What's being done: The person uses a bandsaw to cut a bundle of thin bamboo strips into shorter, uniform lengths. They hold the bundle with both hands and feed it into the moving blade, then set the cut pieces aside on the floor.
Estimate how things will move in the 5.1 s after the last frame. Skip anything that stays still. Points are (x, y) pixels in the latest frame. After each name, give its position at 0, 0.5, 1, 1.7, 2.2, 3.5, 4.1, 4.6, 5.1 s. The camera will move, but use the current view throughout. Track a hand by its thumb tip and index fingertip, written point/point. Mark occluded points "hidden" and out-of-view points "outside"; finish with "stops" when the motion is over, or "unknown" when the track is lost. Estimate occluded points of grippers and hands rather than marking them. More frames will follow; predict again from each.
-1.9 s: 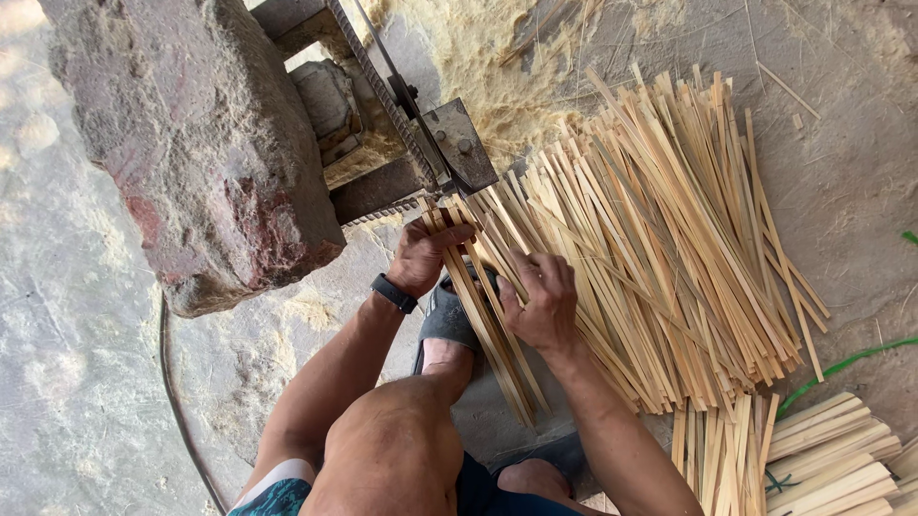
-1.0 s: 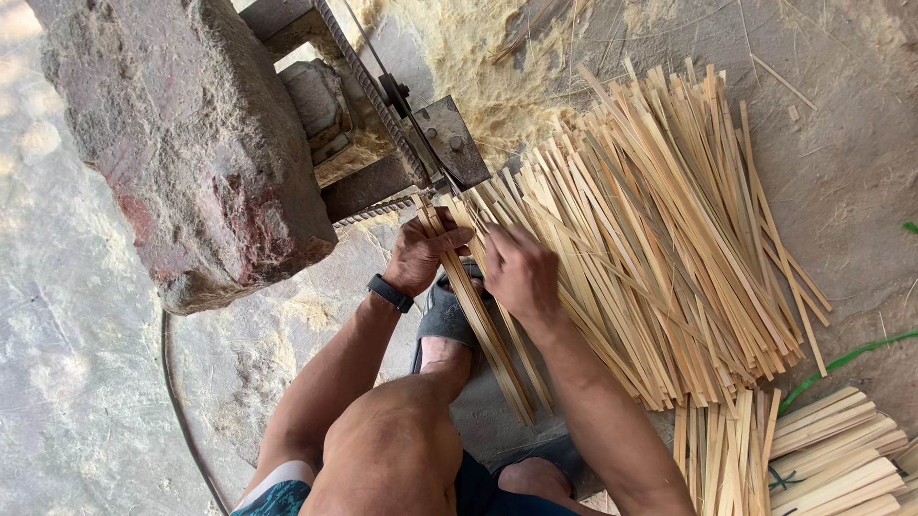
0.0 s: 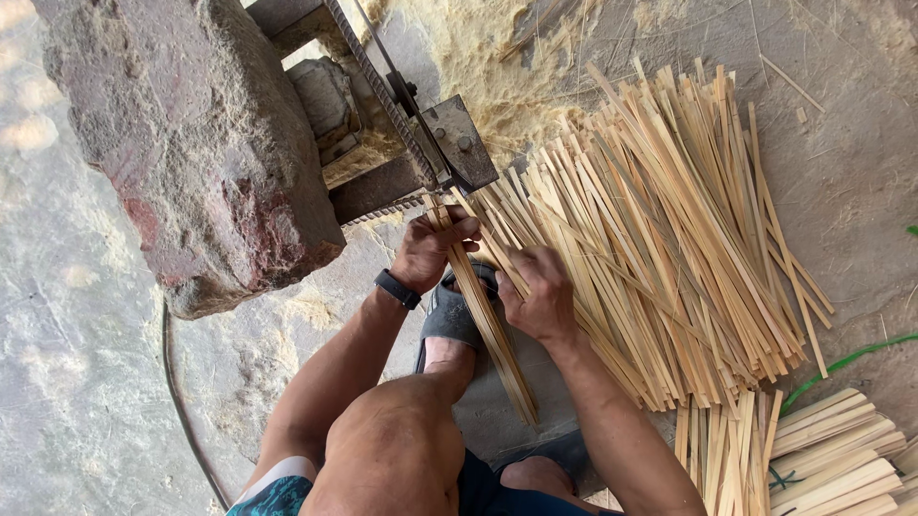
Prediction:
right hand: (506, 267)/(508, 254) (496, 234)/(494, 223) (507, 270)/(502, 264) (505, 252)/(507, 251) (470, 211)/(474, 205) (509, 257)/(521, 240) (490, 234)/(489, 220) (483, 229)/(484, 215) (494, 268)/(497, 248)

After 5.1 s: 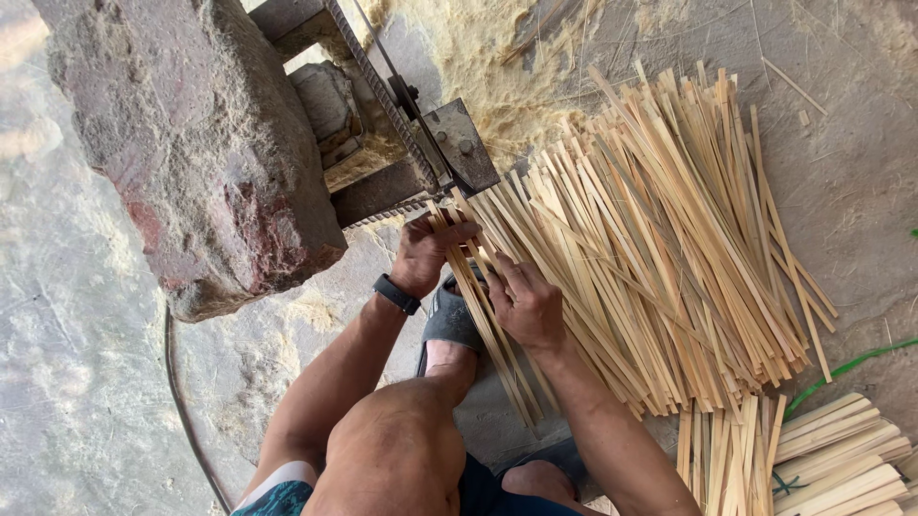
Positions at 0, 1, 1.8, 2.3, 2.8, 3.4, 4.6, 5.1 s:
small bundle of bamboo strips: (486, 315) (489, 315) (486, 322) (489, 321) (489, 334) (483, 339) (495, 349) hidden
left hand: (468, 228)/(472, 224) (468, 244)/(471, 223) (471, 236)/(470, 222) (471, 239)/(472, 215) (476, 235)/(476, 227) (467, 225)/(469, 226) (477, 274)/(483, 267) (470, 216)/(482, 215)
right hand: (496, 271)/(498, 251) (489, 237)/(487, 218) (482, 225)/(483, 211) (498, 242)/(497, 227) (501, 276)/(507, 254) (509, 254)/(510, 252) (476, 218)/(476, 202) (497, 245)/(495, 233)

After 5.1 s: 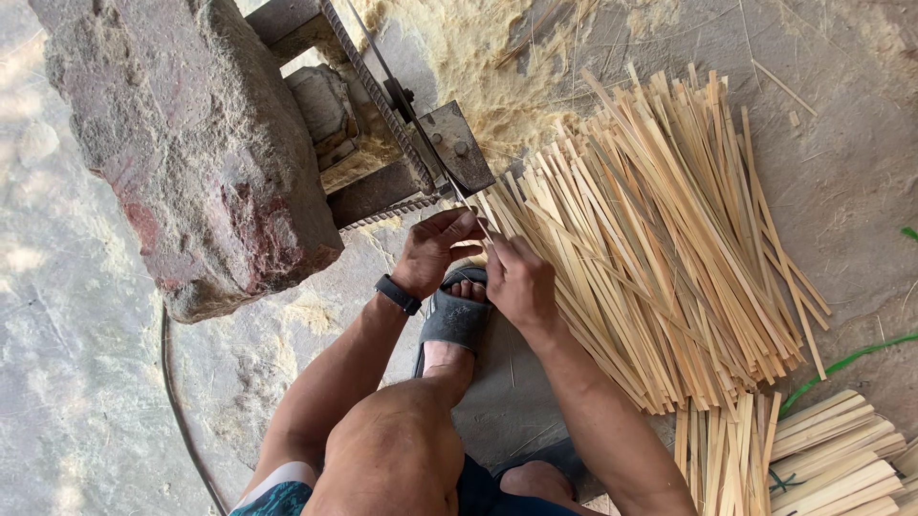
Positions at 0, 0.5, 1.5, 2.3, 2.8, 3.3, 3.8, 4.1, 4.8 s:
thick bundle of bamboo strips: (724, 459) (724, 459) (724, 459) outside outside (594, 410) (507, 339) (500, 327) (491, 323)
single bamboo strip: hidden hidden hidden hidden hidden hidden hidden (514, 318) (531, 284)
left hand: (466, 217)/(478, 217) (483, 260)/(482, 257) (570, 306)/(567, 305) (589, 313)/(574, 313) (564, 352)/(540, 337) (557, 259)/(569, 222) (472, 255)/(492, 225) (482, 243)/(490, 227) (467, 245)/(475, 217)
right hand: (493, 246)/(491, 234) (507, 319)/(545, 268) (555, 330)/(595, 299) outside/(729, 503) outside/(751, 505) (518, 336)/(555, 296) (490, 289)/(501, 269) (495, 278)/(499, 268) (518, 261)/(519, 251)

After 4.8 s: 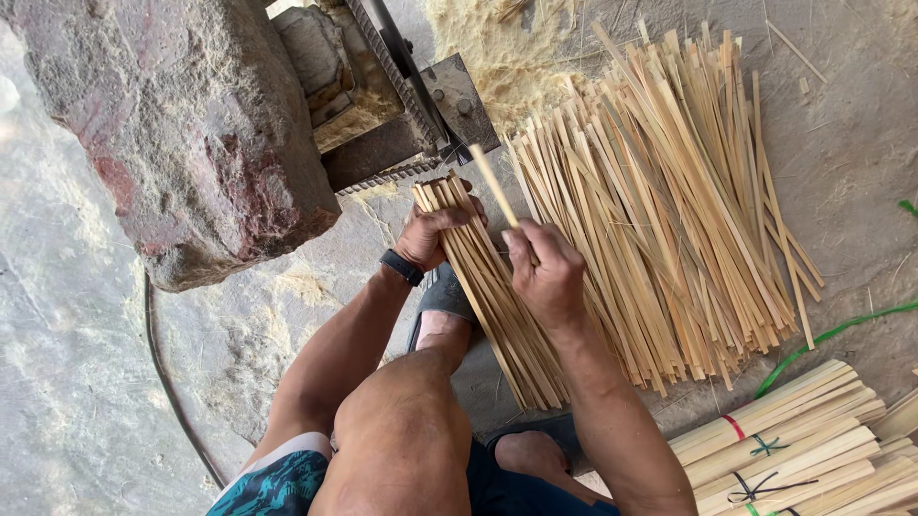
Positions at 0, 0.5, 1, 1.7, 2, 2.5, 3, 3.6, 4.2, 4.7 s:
thick bundle of bamboo strips: (495, 294) (488, 290) (488, 291) (500, 305) (505, 309) (508, 306) (496, 303) (484, 295) stops
single bamboo strip: (531, 255) (501, 242) (566, 297) hidden hidden hidden hidden hidden hidden hidden
single bamboo strip: hidden hidden (507, 281) (709, 134) (684, 167) hidden hidden hidden hidden hidden
single bamboo strip: hidden hidden hidden hidden hidden hidden (535, 287) (514, 245) (551, 277) hidden
left hand: (467, 214)/(474, 185) (466, 212)/(468, 187) (466, 212)/(472, 187) (463, 225)/(468, 206) (456, 229)/(460, 205) (459, 228)/(464, 207) (462, 222)/(468, 199) (464, 210)/(465, 194) stops
right hand: (518, 231)/(520, 220) (467, 177)/(469, 165) (495, 264)/(495, 251) (578, 183)/(569, 174) (583, 234)/(575, 227) (506, 239)/(513, 210) (511, 250)/(510, 239) (482, 194)/(486, 189) (504, 236)/(519, 224) (510, 244)/(509, 240)

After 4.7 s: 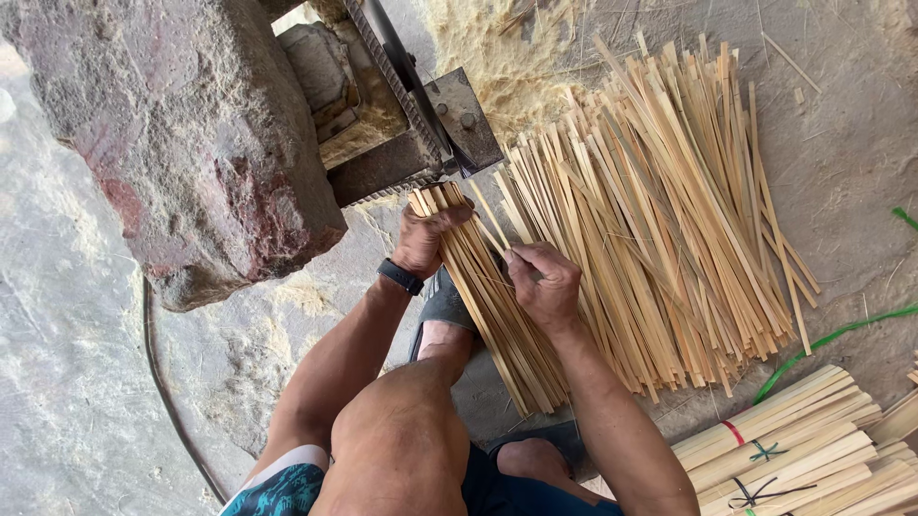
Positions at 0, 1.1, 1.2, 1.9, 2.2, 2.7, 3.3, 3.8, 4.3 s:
single bamboo strip: (531, 284) (526, 252) (522, 251) hidden hidden hidden hidden hidden hidden
single bamboo strip: hidden hidden hidden (523, 292) (524, 279) (529, 247) (511, 251) (521, 257) hidden
right hand: (512, 253)/(510, 248) (511, 231)/(511, 223) (498, 217)/(497, 209) (506, 258)/(505, 253) (516, 257)/(513, 255) (513, 225)/(510, 219) (479, 192)/(479, 202) (493, 217)/(493, 214) (498, 258)/(506, 241)

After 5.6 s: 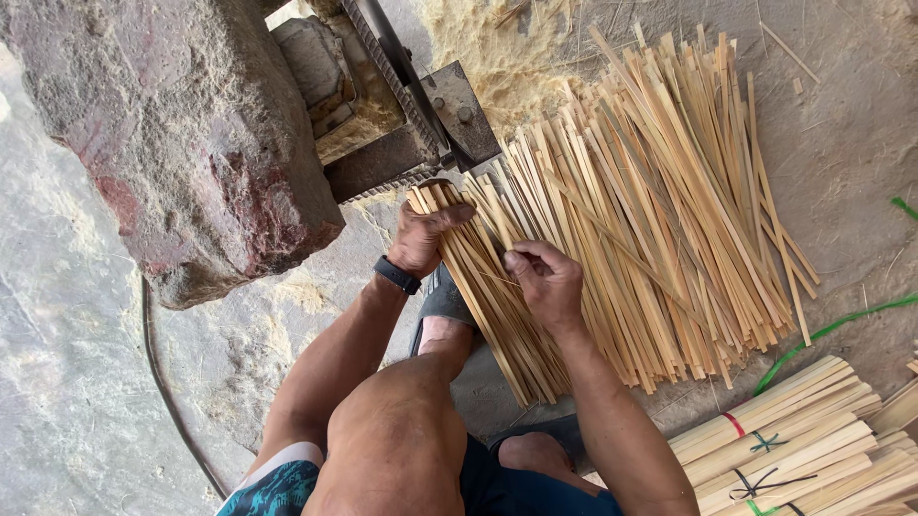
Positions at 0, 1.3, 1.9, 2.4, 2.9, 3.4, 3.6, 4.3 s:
right hand: (510, 254)/(510, 248) (513, 238)/(511, 220) (502, 227)/(511, 209) (497, 252)/(501, 233) (508, 240)/(508, 222) (488, 207)/(491, 196) (502, 250)/(507, 240) (474, 185)/(473, 192)

